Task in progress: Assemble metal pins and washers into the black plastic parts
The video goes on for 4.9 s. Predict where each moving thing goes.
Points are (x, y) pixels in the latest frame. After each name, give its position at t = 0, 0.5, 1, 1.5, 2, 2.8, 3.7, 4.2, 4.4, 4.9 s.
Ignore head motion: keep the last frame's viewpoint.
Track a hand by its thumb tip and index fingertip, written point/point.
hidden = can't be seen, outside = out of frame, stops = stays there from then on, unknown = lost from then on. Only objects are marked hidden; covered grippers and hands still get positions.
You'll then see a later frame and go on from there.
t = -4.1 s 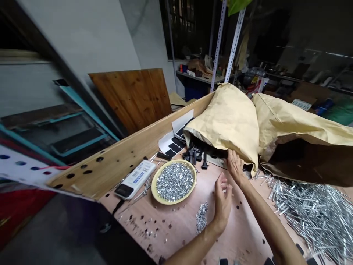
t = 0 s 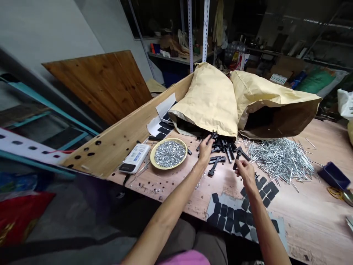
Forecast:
bunch of black plastic parts: (213, 137) (218, 176) (188, 166) (176, 177) (211, 162) (205, 168) (220, 168) (226, 164) (227, 169) (232, 181)
metal pin: hidden hidden hidden hidden hidden hidden hidden hidden (259, 171) (256, 180)
left hand: (212, 140)/(211, 134) (220, 191)/(222, 179) (200, 169)/(197, 169) (189, 177)/(190, 175) (216, 166)/(217, 166) (219, 176)/(218, 175) (233, 176)/(229, 175) (237, 172)/(233, 172) (238, 179)/(235, 177) (237, 190)/(236, 185)
right hand: (236, 159)/(235, 164) (218, 183)/(217, 176) (221, 166)/(213, 159) (202, 162)/(199, 164) (212, 169)/(213, 171) (227, 167)/(229, 164) (254, 161)/(253, 161) (257, 170)/(253, 170) (260, 172)/(257, 171) (259, 177)/(260, 171)

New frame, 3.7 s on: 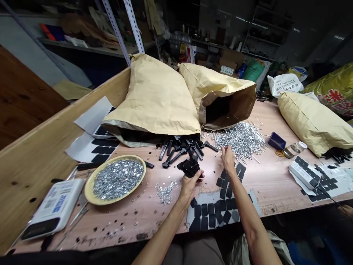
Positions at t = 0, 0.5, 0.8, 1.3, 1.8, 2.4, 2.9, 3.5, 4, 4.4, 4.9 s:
bunch of black plastic parts: (189, 167) (196, 161) (198, 165) (205, 174) (206, 169) (206, 167) (201, 173) (202, 173) (200, 170) (208, 176) (203, 170)
metal pin: hidden hidden (228, 156) (224, 167) (212, 165) (212, 166) hidden hidden hidden hidden hidden
metal pin: hidden hidden hidden hidden hidden hidden hidden hidden (237, 156) (219, 170) hidden
left hand: (204, 170)/(201, 170) (207, 165)/(204, 166) (209, 171)/(207, 170) (211, 181)/(210, 177) (208, 176)/(209, 170) (209, 177)/(209, 173) (211, 180)/(209, 174) (211, 179)/(209, 173) (209, 179)/(207, 173) (217, 187)/(216, 180) (213, 182)/(211, 174)
right hand: (221, 149)/(221, 148) (226, 156)/(224, 156) (228, 156)/(226, 156) (225, 163)/(225, 157) (215, 166)/(208, 163) (212, 170)/(206, 163) (230, 158)/(230, 157) (226, 159)/(227, 163) (236, 155)/(234, 156) (226, 166)/(223, 167) (233, 158)/(233, 162)

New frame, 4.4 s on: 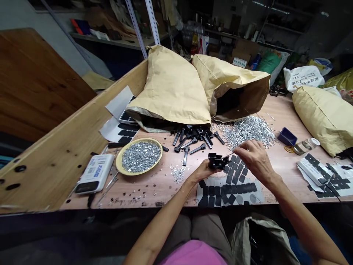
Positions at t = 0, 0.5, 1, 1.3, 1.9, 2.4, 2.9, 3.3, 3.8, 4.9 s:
bunch of black plastic parts: (217, 161) (212, 155) (211, 153) (217, 154) (212, 153) (214, 154) (216, 158) (216, 156) stops
metal pin: hidden hidden (234, 146) (224, 150) hidden hidden hidden hidden hidden hidden
metal pin: hidden hidden hidden hidden hidden hidden (234, 150) (228, 154) hidden hidden
left hand: (225, 171)/(224, 166) (221, 166)/(220, 161) (220, 162)/(216, 160) (227, 165)/(222, 162) (222, 159)/(219, 158) (223, 161)/(220, 158) (223, 165)/(218, 164) (219, 164)/(217, 163) (223, 162)/(221, 160) (213, 157)/(218, 155)
right hand: (235, 151)/(231, 153) (241, 149)/(240, 153) (235, 146)/(233, 147) (226, 153)/(221, 154) (241, 154)/(239, 155) (244, 155)/(239, 156) (242, 149)/(239, 149) (238, 150)/(233, 153) (236, 143)/(233, 141) (228, 147)/(221, 145)

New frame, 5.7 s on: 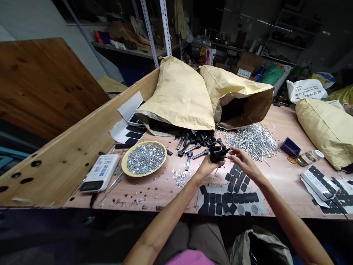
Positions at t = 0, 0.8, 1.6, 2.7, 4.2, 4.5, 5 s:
bunch of black plastic parts: (217, 154) (174, 142) (206, 157) (217, 150) (222, 156) (214, 161) (214, 161)
black plastic part with pin: hidden hidden hidden hidden (203, 154) (198, 160) (183, 191)
metal pin: hidden (190, 171) (215, 148) hidden hidden hidden hidden
left hand: (226, 162)/(225, 158) (187, 143)/(184, 141) (204, 162)/(207, 159) (221, 155)/(220, 154) (208, 150)/(209, 156) (197, 147)/(203, 149) (207, 205)/(210, 198)
right hand: (231, 154)/(229, 147) (194, 171)/(193, 172) (224, 144)/(218, 145) (220, 149)/(219, 151) (216, 159)/(220, 151) (207, 170)/(204, 167) (212, 197)/(209, 199)

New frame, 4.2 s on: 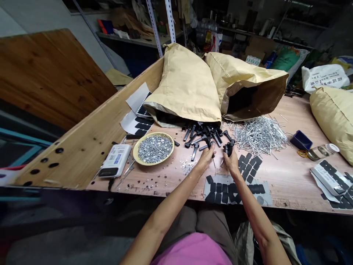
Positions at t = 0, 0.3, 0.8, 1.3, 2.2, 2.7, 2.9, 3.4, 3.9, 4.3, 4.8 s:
bunch of black plastic parts: (228, 149) (221, 153) (221, 153) (221, 153) (221, 153) (221, 153) (221, 153) (221, 153) (221, 153) (221, 153) hidden
black plastic part with pin: (210, 146) (206, 152) (193, 179) (174, 219) (184, 212) (195, 191) (196, 191) (202, 187) (209, 184) (216, 163) (225, 148)
left hand: (215, 143)/(216, 148) (204, 139)/(210, 141) (214, 194)/(217, 188) (187, 181)/(190, 181) (198, 180)/(204, 176) (199, 186)/(206, 182) (200, 186)/(206, 184) (202, 188)/(207, 187) (212, 176)/(211, 173) (218, 166)/(221, 162) (226, 165)/(227, 166)
right hand: (223, 151)/(227, 144) (214, 161)/(211, 159) (219, 187)/(216, 189) (199, 172)/(197, 173) (201, 175)/(204, 174) (202, 182)/(201, 182) (203, 182)/(202, 184) (203, 179)/(210, 189) (211, 183)/(208, 180) (253, 172)/(251, 174) (258, 161)/(255, 162)

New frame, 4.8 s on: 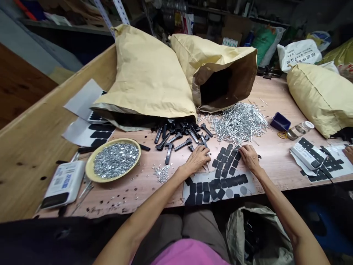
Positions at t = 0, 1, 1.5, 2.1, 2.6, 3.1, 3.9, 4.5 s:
black plastic part with pin: hidden (209, 154) (201, 164) (195, 171) (189, 180) (190, 185) (158, 199) (158, 191)
thin dark metal rod: hidden hidden hidden (224, 162) (249, 156) (263, 198) (243, 164) (243, 164)
left hand: (207, 160)/(208, 161) (214, 150)/(216, 152) (207, 162)/(207, 164) (200, 169)/(202, 166) (198, 177)/(198, 173) (197, 182)/(198, 179) (163, 188)/(169, 182) (164, 182)/(172, 174)
right hand: (239, 149)/(237, 151) (233, 156)/(229, 161) (233, 156)/(231, 162) (231, 165)/(231, 170) (252, 159)/(249, 161) (258, 198)/(252, 193) (178, 163)/(178, 164) (172, 167)/(175, 166)

